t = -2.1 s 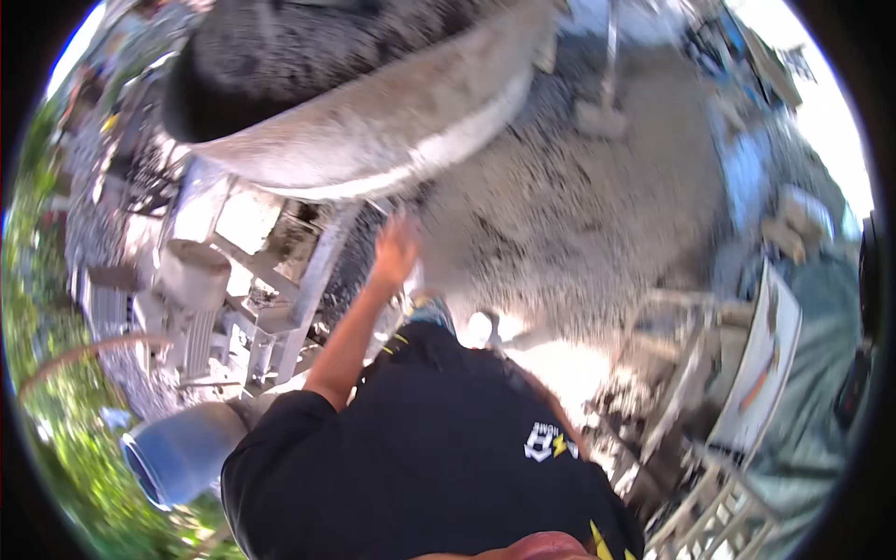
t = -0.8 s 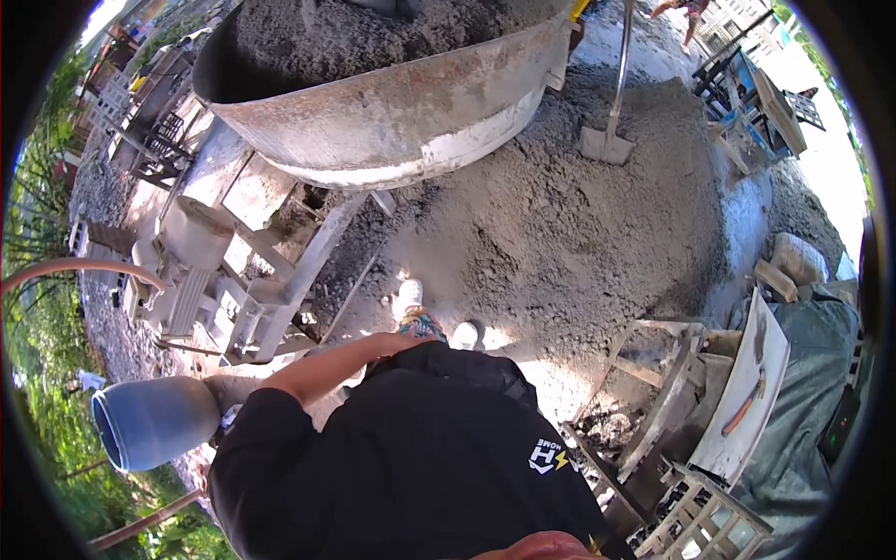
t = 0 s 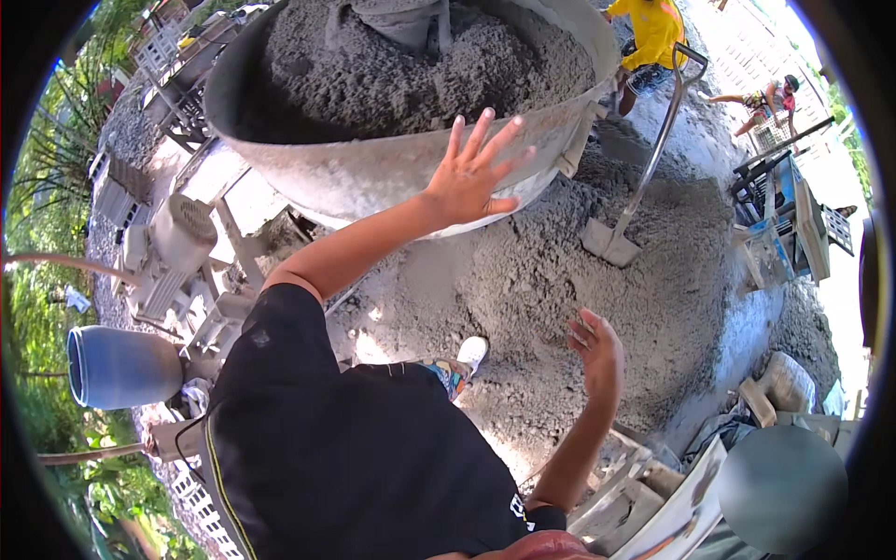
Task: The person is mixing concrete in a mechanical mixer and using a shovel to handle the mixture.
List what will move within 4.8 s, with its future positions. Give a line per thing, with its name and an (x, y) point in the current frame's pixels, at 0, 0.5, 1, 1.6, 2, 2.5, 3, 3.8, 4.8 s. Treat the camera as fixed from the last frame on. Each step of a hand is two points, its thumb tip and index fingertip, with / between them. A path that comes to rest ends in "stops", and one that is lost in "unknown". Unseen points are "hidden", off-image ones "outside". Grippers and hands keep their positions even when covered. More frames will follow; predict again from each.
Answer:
metal shovel with D-handle: (650, 165) (662, 162) (659, 171) (671, 423) (525, 501) (378, 434) (263, 478) (285, 368) (335, 430)
left hand: (517, 197)/(533, 150) (530, 108)/(498, 71) (530, 111)/(495, 75) (604, 316)/(624, 317) (556, 440)/(544, 463) (419, 384)/(405, 409) (362, 458)/(368, 455) (402, 355)/(407, 358) (417, 377)/(416, 381)
right hand: (608, 318)/(591, 308) (651, 168)/(664, 171) (649, 176)/(650, 184) (653, 383)/(654, 385) (503, 444)/(530, 447) (411, 432)/(444, 426) (274, 539)/(314, 540) (287, 407)/(299, 428) (322, 449)/(324, 457)

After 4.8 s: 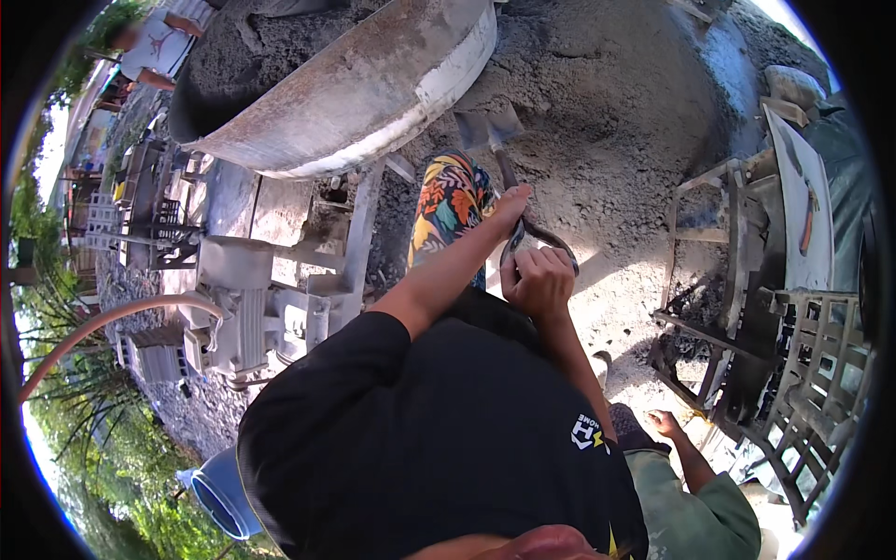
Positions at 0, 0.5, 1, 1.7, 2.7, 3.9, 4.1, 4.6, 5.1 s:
metal shovel with D-handle: (514, 199) (524, 175) (506, 144) (509, 212) (518, 182) (553, 221) (557, 221) (556, 197) (574, 152)
left hand: (529, 185)/(530, 193) (544, 168)/(543, 180) (527, 164)/(522, 172) (514, 218)/(508, 227) (497, 149)/(504, 161) (558, 179)/(555, 197) (561, 203)/(565, 223) (559, 191)/(553, 208) (577, 158)/(573, 173)
right hand: (515, 259)/(522, 269) (535, 230)/(544, 244) (510, 210)/(522, 219) (542, 278)/(537, 282) (572, 280)/(573, 283) (690, 339)/(669, 343) (635, 334)/(621, 337) (600, 271)/(597, 284) (642, 198)/(635, 205)

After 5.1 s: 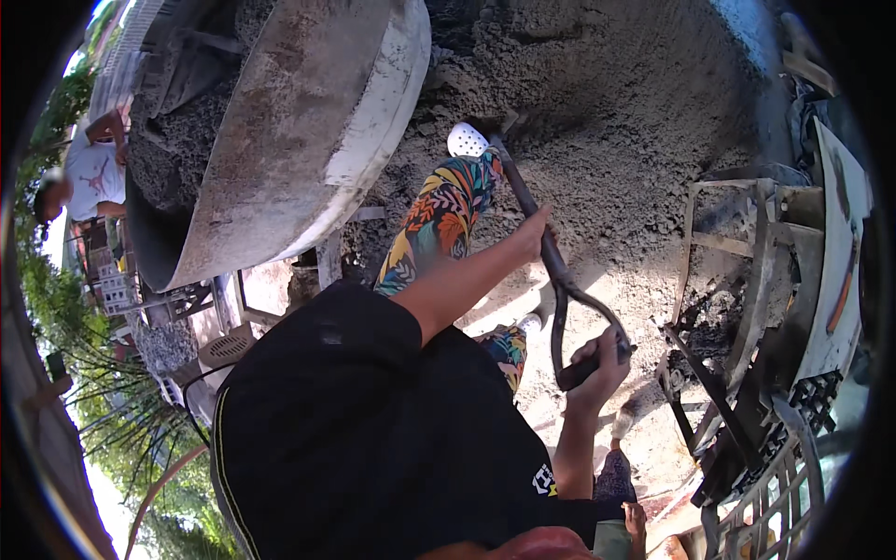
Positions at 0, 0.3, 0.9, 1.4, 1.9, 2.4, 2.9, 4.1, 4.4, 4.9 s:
metal shovel with D-handle: (535, 221) (559, 222) (518, 260) (531, 267) (522, 328) (574, 330) (520, 291) (510, 217) (552, 218) (508, 219)
left hand: (550, 201)/(546, 223) (570, 214)/(545, 225) (472, 193)/(483, 216) (505, 190)/(517, 212) (533, 272)/(525, 290) (564, 237)/(566, 260) (510, 254)/(524, 272) (519, 216)/(523, 234) (474, 244)/(486, 252) (449, 199)/(476, 213)
right hand: (611, 329)/(601, 336) (634, 311)/(630, 323) (536, 371)/(538, 381) (577, 395)/(578, 402) (515, 460)/(515, 463) (601, 460)/(596, 467) (564, 368)/(562, 376) (570, 307)/(576, 309) (618, 290)/(618, 294) (580, 322)/(581, 331)

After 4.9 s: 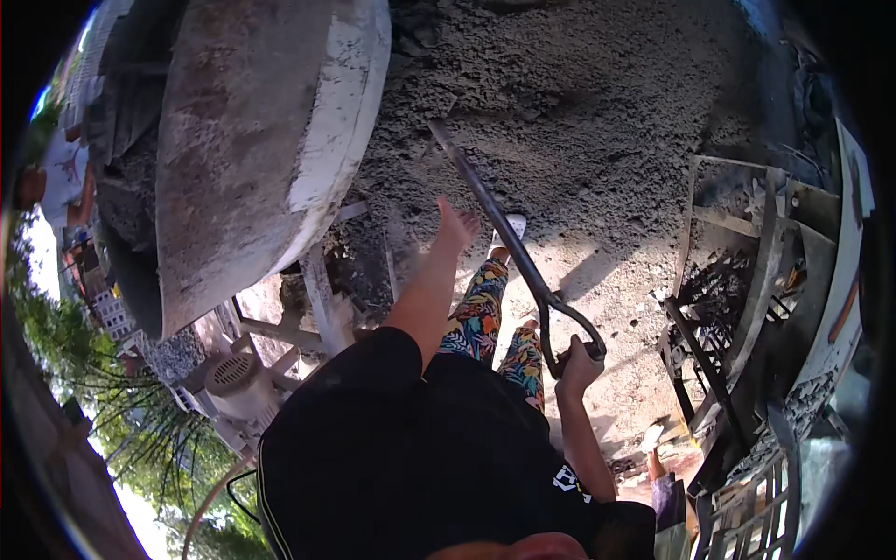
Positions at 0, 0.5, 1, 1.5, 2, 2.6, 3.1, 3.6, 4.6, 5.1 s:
metal shovel with D-handle: (498, 224) (496, 243) (526, 309) (538, 326) (475, 316) (456, 295) (462, 249) (469, 254) (493, 323) (552, 333)
left hand: (433, 196)/(464, 207) (446, 202)/(477, 210) (507, 272)/(523, 291) (499, 265)/(536, 282) (442, 270)/(469, 279) (436, 283)/(441, 297) (466, 238)/(464, 248) (413, 260)/(424, 270) (468, 250)/(477, 270) (555, 286)/(551, 303)
right hand: (576, 334)/(577, 344) (576, 378)/(571, 389) (534, 466)/(538, 461) (574, 452)/(575, 457) (503, 372)/(504, 375) (458, 386)/(465, 376) (503, 304)/(510, 308) (509, 307)/(513, 309) (562, 434)/(562, 440) (563, 455)/(561, 460)

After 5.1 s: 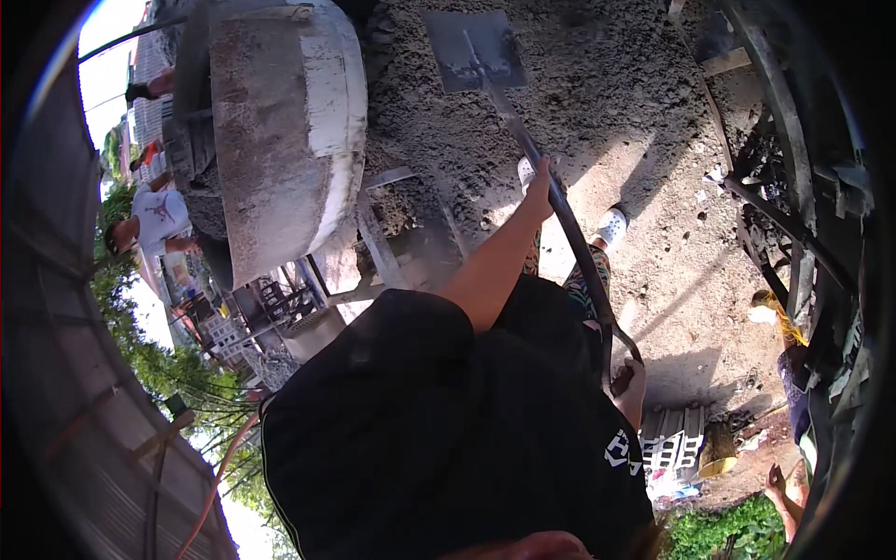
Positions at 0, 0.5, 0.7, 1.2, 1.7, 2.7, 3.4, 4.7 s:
metal shovel with D-handle: (557, 200) (479, 156) (494, 185) (420, 149) (397, 149) (441, 137) (410, 143) (539, 209)
left hand: (543, 155)/(553, 177) (463, 130)/(487, 143) (487, 157)/(503, 181) (424, 144)/(449, 150) (396, 192)/(418, 189) (405, 195)/(437, 188) (429, 150)/(458, 154) (524, 185)/(544, 196)
right hand: (628, 360)/(627, 367) (492, 247)/(508, 243) (507, 297)/(528, 289) (438, 178)/(442, 171) (398, 184)/(404, 181) (503, 181)/(501, 176) (478, 189)/(484, 191) (656, 329)/(655, 335)

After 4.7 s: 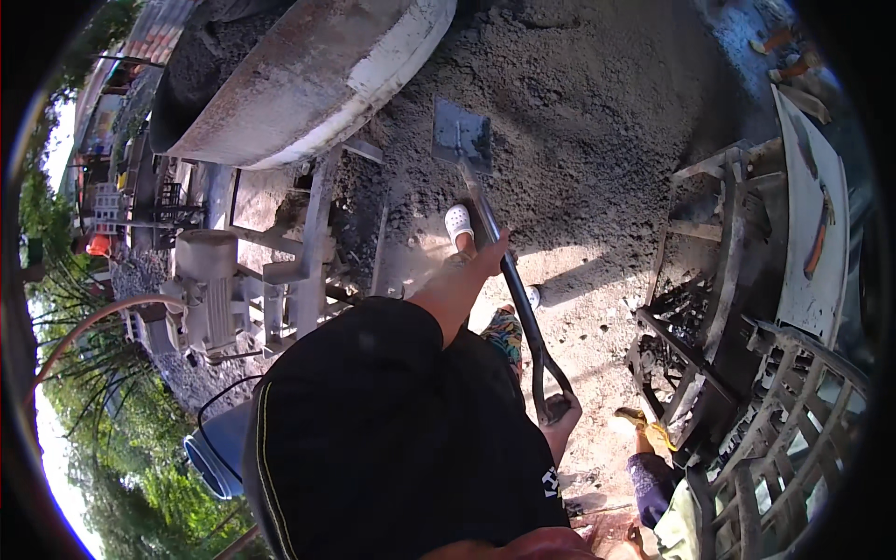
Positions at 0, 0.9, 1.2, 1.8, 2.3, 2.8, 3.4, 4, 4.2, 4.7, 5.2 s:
metal shovel with D-handle: (501, 252) (406, 146) (412, 130) (432, 154) (414, 150) (477, 241) (513, 308) (466, 204) (471, 194) (501, 176) (471, 196)
left hand: (493, 227)/(501, 245) (415, 173)/(435, 185) (421, 161)/(436, 180) (458, 222)/(462, 217) (427, 156)/(430, 169) (470, 214)/(484, 233) (518, 284)/(516, 307) (482, 200)/(484, 215) (483, 198)/(485, 215) (515, 176)/(523, 193) (454, 160)/(471, 177)
right hand: (564, 389)/(562, 393) (444, 166)/(440, 177) (445, 168)/(446, 174) (476, 216)/(473, 219) (451, 212)/(450, 215) (524, 329)/(528, 334) (570, 433)/(565, 441) (492, 273)/(497, 278) (478, 265)/(487, 267) (555, 233)/(565, 233) (488, 290)/(500, 284)

